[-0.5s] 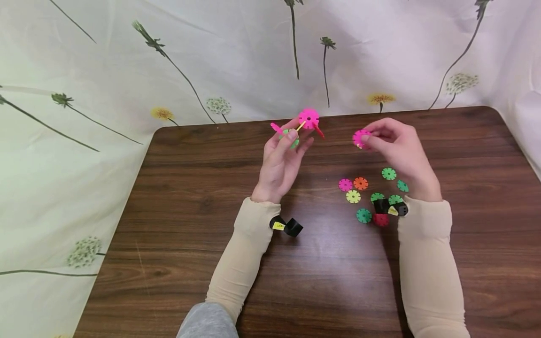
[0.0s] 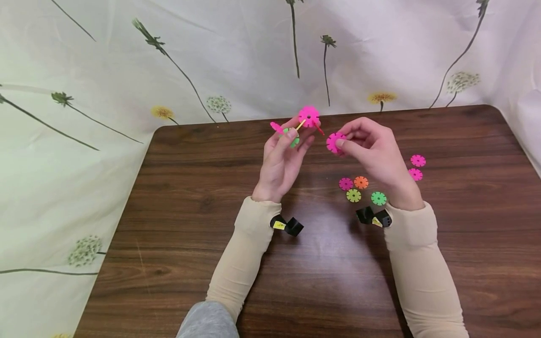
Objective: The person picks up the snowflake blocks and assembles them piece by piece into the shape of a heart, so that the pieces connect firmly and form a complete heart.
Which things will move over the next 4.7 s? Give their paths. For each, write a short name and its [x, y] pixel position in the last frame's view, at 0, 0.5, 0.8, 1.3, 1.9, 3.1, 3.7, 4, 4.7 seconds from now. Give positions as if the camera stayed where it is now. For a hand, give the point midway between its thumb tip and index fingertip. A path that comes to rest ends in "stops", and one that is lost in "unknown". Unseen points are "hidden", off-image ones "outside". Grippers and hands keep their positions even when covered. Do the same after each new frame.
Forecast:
snowflake block assembly: [300, 126] [302, 126] [301, 125] [304, 126] [306, 128] [308, 128] [315, 143] [316, 146] [314, 150]
pink snowflake block: [336, 143] [333, 142] [334, 140] [332, 140] [332, 141] [337, 135] [344, 134] [344, 135] [340, 137]
left hand: [283, 123] [285, 123] [283, 124] [285, 125] [287, 128] [292, 130] [306, 143] [310, 145] [303, 135]
right hand: [322, 140] [318, 140] [319, 138] [317, 138] [316, 138] [321, 131] [327, 128] [325, 129] [322, 130]

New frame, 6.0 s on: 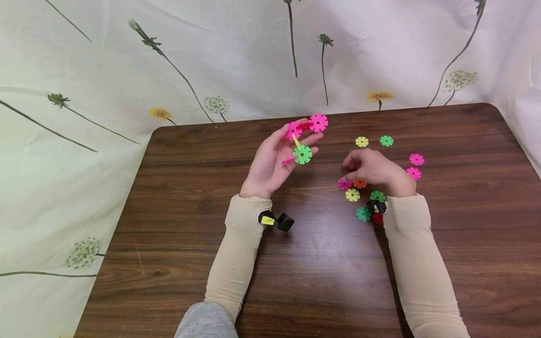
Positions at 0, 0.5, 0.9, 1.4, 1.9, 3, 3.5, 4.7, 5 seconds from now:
snowflake block assembly: [297, 140] [295, 140] [296, 142] [295, 141] [295, 142] [294, 145] [293, 146] [290, 147] [286, 144]
pink snowflake block: [344, 183] [341, 182] [341, 177] [339, 135] [335, 134] [329, 135] [327, 134] [322, 136] [320, 136]

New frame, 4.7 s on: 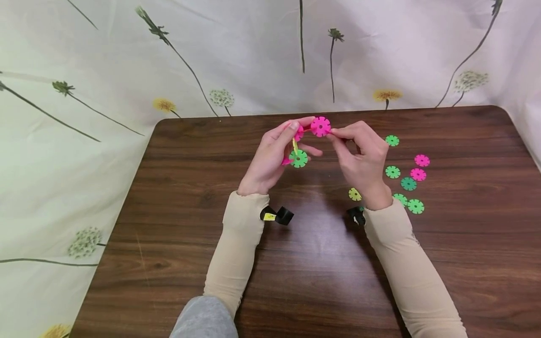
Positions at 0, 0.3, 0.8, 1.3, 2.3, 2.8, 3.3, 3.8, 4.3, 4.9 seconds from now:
pink snowflake block: [320, 127] [316, 125] [319, 125] [318, 126] [314, 124] [310, 123] stops
pink snowflake block: [333, 132] [329, 132] [330, 128] [328, 130] [326, 131] [323, 130] stops
green snowflake block: [392, 172] [392, 172] [392, 172] [392, 172] [392, 172] [389, 162] [386, 152] [382, 140] [359, 132] [341, 135]
left hand: [292, 121] [286, 117] [288, 119] [293, 121] [289, 119] [283, 116] stops
right hand: [315, 133] [310, 133] [316, 130] [314, 131] [377, 149] unknown

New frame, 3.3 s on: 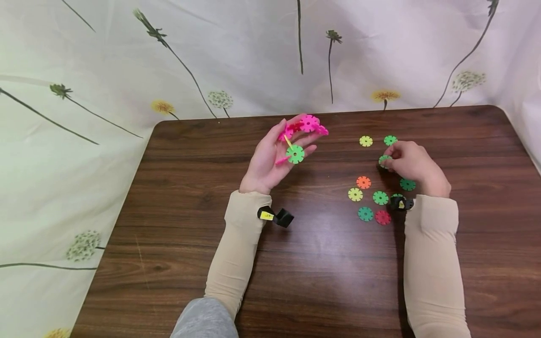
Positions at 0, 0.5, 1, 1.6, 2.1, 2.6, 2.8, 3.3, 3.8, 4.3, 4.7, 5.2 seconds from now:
green snowflake block: [386, 152] [382, 141] [359, 133] [341, 136] [338, 137] [335, 137] stops
left hand: [281, 117] [281, 117] [281, 116] [279, 115] [281, 115] [282, 115] [282, 116] [285, 118] [287, 118] [285, 117] [287, 121] [289, 125]

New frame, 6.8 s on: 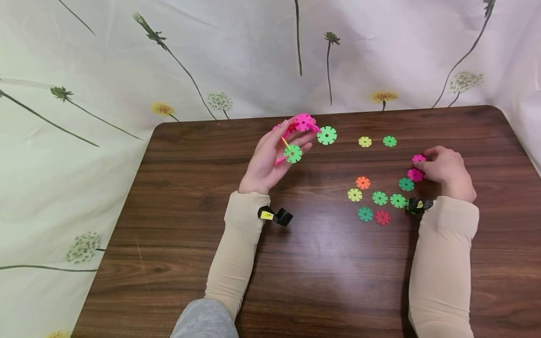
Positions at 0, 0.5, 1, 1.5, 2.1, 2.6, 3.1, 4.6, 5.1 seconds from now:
pink snowflake block: [419, 161] [419, 154] [419, 147] [365, 129] [340, 138] [339, 137] [338, 136] stops

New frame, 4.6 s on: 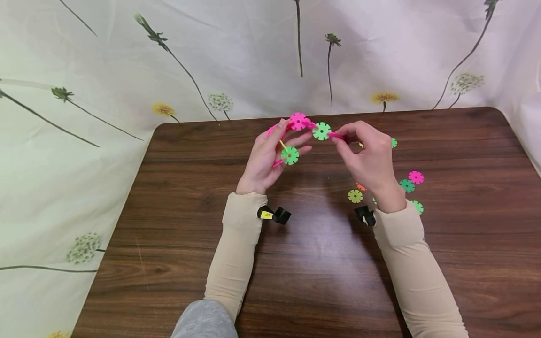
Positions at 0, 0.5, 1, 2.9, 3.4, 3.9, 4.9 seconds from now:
green snowflake block: [393, 143] [393, 143] [393, 143] hidden hidden [381, 140] [342, 142]

